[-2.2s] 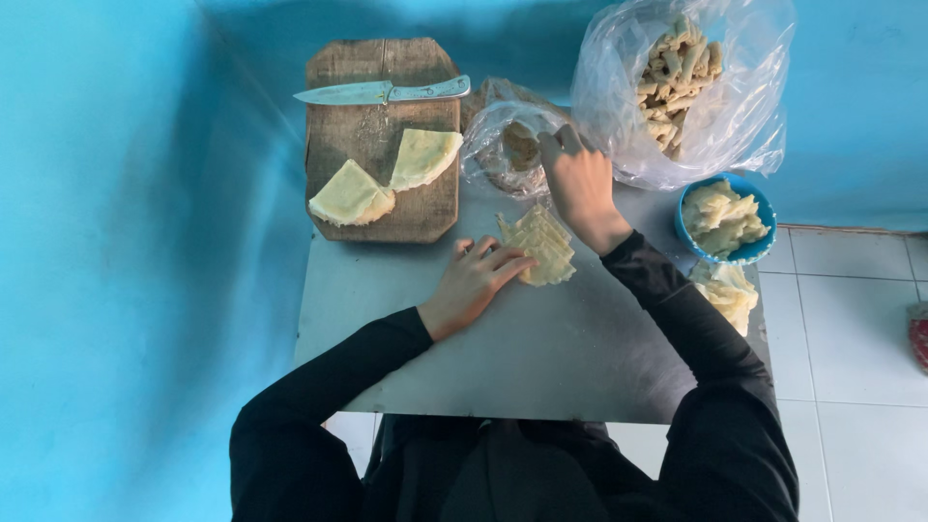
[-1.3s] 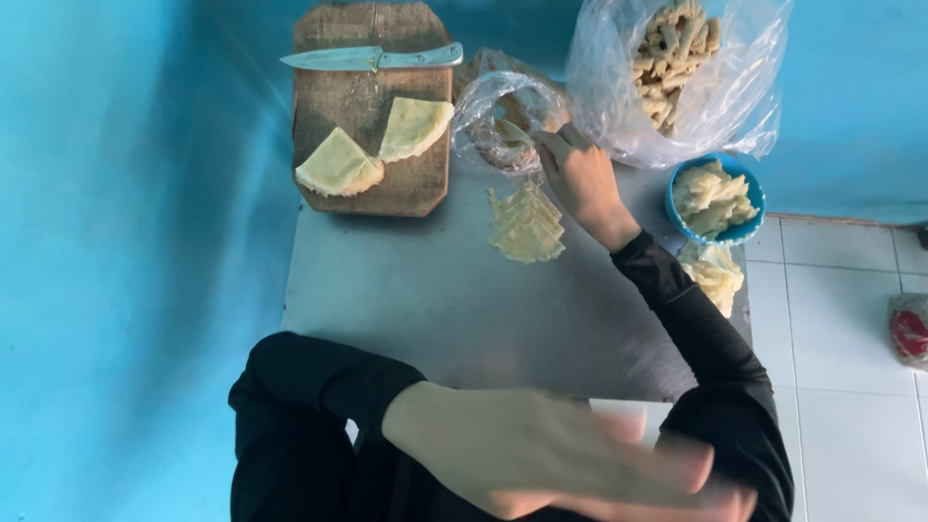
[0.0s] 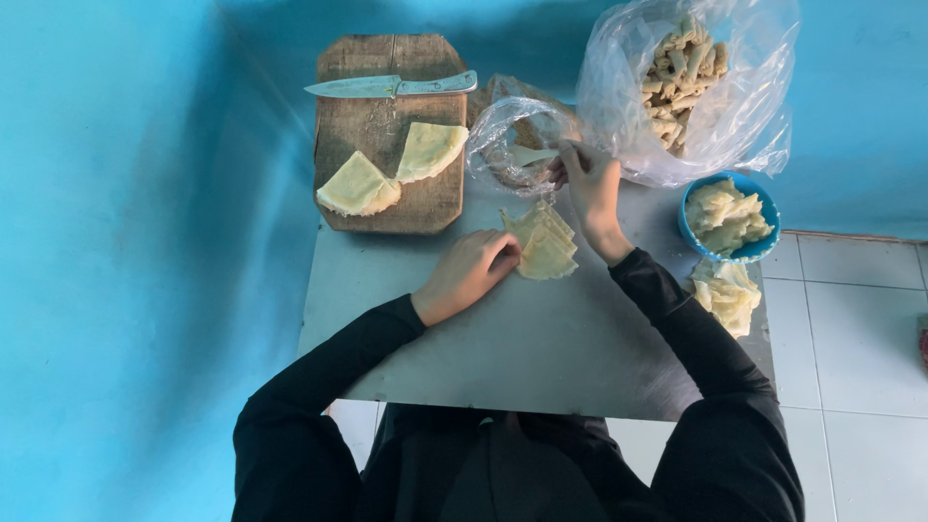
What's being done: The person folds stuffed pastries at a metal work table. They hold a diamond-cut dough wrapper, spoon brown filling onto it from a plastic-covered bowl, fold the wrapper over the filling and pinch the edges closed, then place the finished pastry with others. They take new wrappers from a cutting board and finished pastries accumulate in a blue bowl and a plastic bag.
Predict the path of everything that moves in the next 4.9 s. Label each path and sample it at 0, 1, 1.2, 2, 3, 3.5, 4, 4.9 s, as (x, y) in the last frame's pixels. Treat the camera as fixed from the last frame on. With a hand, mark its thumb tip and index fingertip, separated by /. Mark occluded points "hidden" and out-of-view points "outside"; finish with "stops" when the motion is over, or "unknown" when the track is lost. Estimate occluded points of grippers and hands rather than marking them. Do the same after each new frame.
small pale plastic spoon: (538, 154) (563, 155) (579, 194) (565, 253) (565, 256) (572, 245) (526, 156) (521, 151)
right hand: (562, 139)/(546, 140) (612, 155)/(593, 154) (630, 193)/(610, 192) (600, 263)/(593, 257) (608, 249)/(592, 250) (618, 233)/(601, 235) (553, 158)/(548, 150) (574, 260)/(572, 251)

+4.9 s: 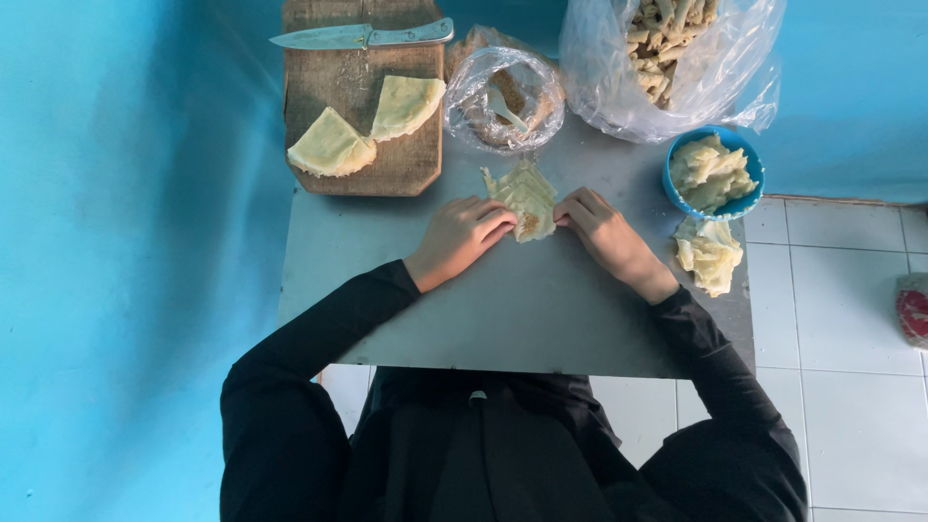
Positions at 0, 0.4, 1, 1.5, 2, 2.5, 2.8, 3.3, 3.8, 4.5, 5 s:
left hand: (510, 230)/(510, 220) (504, 240)/(516, 225) (500, 241)/(514, 226) (499, 241)/(517, 224) (518, 257)/(514, 228) (518, 232)/(511, 229) (517, 228)/(516, 217) (519, 225)/(510, 217) (516, 235)/(508, 223) (514, 226)/(499, 221) (512, 223)/(501, 216)
right hand: (559, 225)/(558, 215) (539, 228)/(535, 216) (541, 238)/(534, 225) (560, 250)/(535, 232) (550, 244)/(541, 232) (542, 226)/(542, 214) (543, 229)/(544, 217) (543, 228)/(542, 219) (542, 236)/(536, 224) (532, 218)/(541, 212) (539, 223)/(537, 210)

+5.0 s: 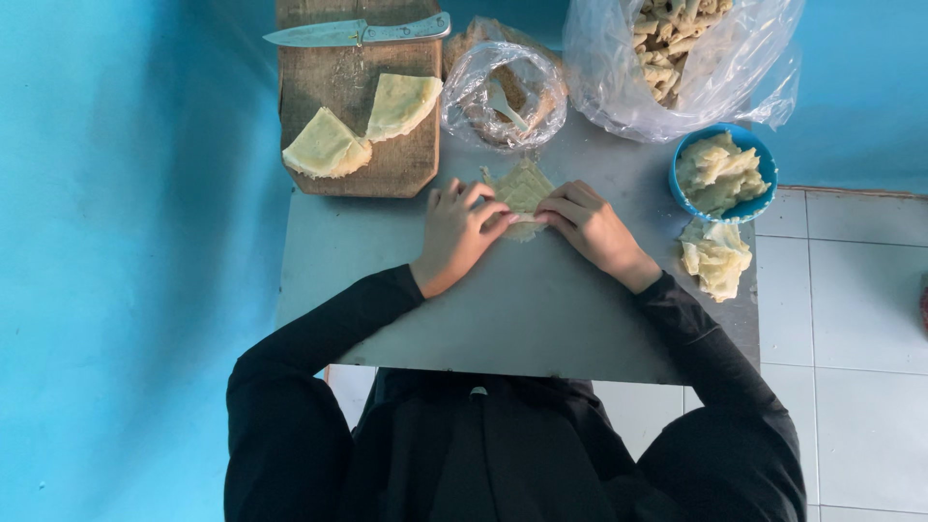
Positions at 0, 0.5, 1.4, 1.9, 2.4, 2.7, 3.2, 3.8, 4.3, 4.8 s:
thin yellow pastry wrapper: (523, 212) (522, 212) (519, 212) (519, 208) (515, 202) (517, 192) (518, 177) (667, 50) hidden hidden
left hand: (515, 221)/(503, 213) (513, 221)/(500, 215) (511, 222)/(502, 211) (510, 216)/(500, 206) (502, 200)/(502, 193) (497, 193)/(504, 184) (502, 232)/(493, 209) (499, 235)/(490, 224) (495, 241)/(512, 221) (502, 241)/(513, 224)
right hand: (542, 220)/(541, 208) (537, 215)/(541, 207) (529, 222)/(534, 206) (529, 211)/(528, 198) (540, 211)/(527, 200) (540, 204)/(526, 185) (523, 186)/(526, 170) (663, 57)/(678, 41) (529, 146)/(536, 120) (571, 122)/(548, 100)

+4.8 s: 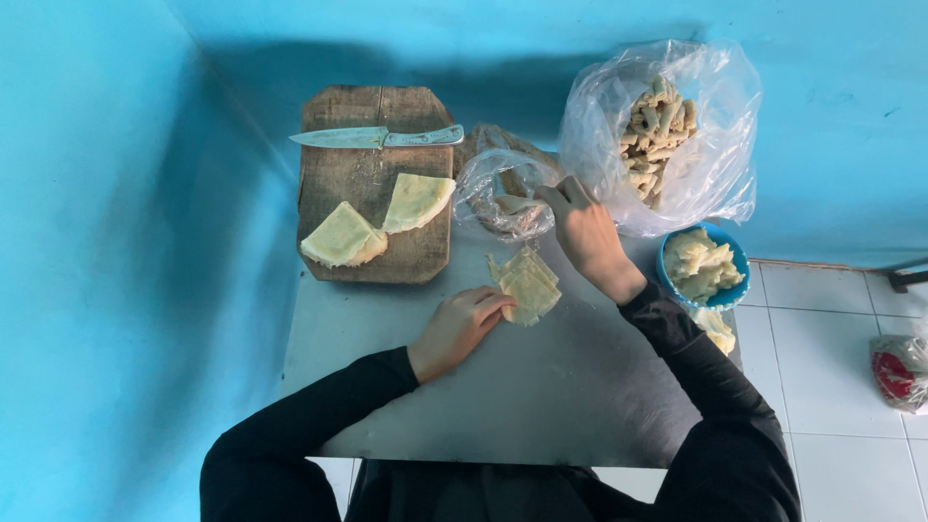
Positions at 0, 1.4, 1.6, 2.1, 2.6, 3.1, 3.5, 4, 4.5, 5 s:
small pale plastic spoon: (522, 203) (554, 282) (554, 284) (542, 294) (566, 287) (574, 264) (502, 192) stops
left hand: (501, 316)/(511, 301) (508, 310)/(504, 300) (509, 304)/(501, 293) (505, 299)/(495, 287) (500, 306)/(499, 291) (498, 306)/(505, 286) (501, 303)/(507, 281) (508, 301)/(509, 285) (507, 310)/(515, 296) (506, 321)/(516, 303)
right hand: (560, 208)/(540, 189) (593, 273)/(573, 275) (585, 279)/(569, 280) (569, 309)/(562, 302) (608, 282)/(589, 282) (620, 266)/(597, 262) (553, 210)/(543, 193) (562, 304)/(557, 291) (561, 302)/(552, 288) (539, 307)/(536, 292)

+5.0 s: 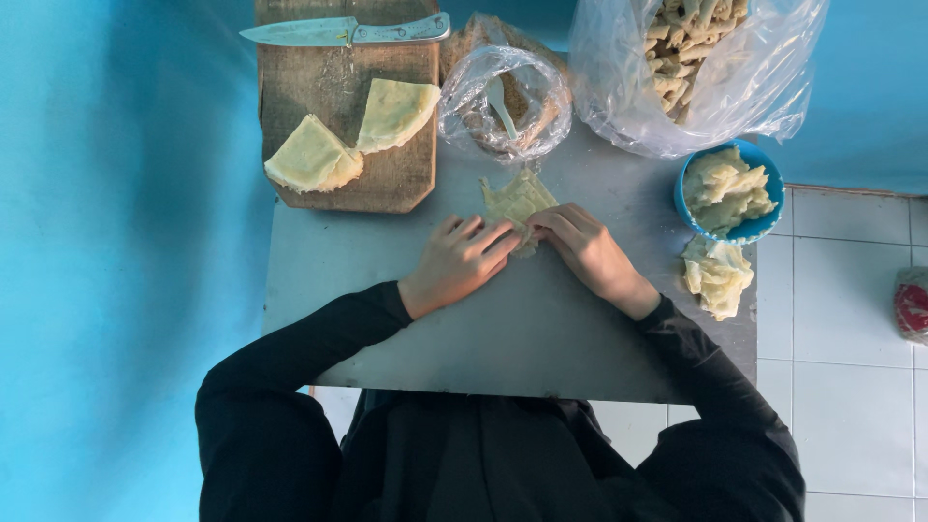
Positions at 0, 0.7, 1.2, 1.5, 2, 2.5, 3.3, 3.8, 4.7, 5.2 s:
left hand: (503, 254)/(515, 235) (492, 253)/(512, 236) (509, 267)/(508, 239) (512, 237)/(504, 231) (510, 230)/(511, 217) (510, 242)/(511, 225) (505, 232)/(501, 223) (506, 220)/(498, 216) (499, 220)/(497, 213) (498, 222)/(500, 215)
right hand: (540, 239)/(536, 223) (552, 255)/(531, 243) (537, 245)/(533, 233) (534, 233)/(534, 219) (531, 239)/(530, 225) (533, 238)/(534, 221) (530, 235)/(531, 216) (530, 223)/(541, 214) (520, 230)/(530, 213) (514, 231)/(531, 215)

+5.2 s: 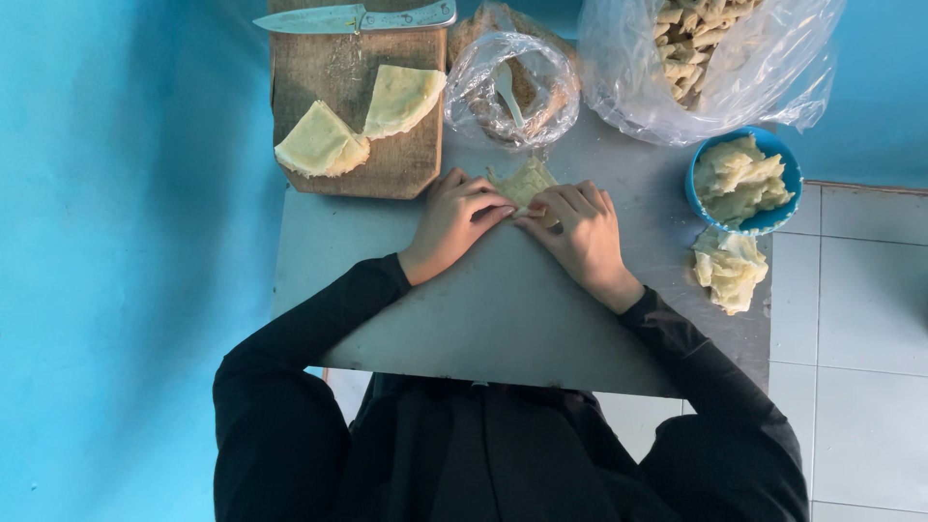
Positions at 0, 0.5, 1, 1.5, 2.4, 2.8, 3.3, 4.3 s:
thin yellow pastry wrapper: (523, 206) (528, 207) (530, 205) (534, 204) (535, 200) (532, 196) (530, 189) (533, 154)
left hand: (507, 213)/(509, 206) (524, 224)/(512, 210) (519, 216)/(513, 203) (523, 209)/(513, 201) (525, 209)/(520, 195) (524, 203)/(520, 190) (518, 197)/(519, 182) (495, 227)/(489, 206)
right hand: (523, 223)/(539, 206) (541, 221)/(541, 205) (539, 212)/(538, 200) (545, 203)/(543, 197) (542, 208)/(541, 197) (544, 206)/(538, 192) (540, 201)/(532, 184) (549, 170)/(543, 146)

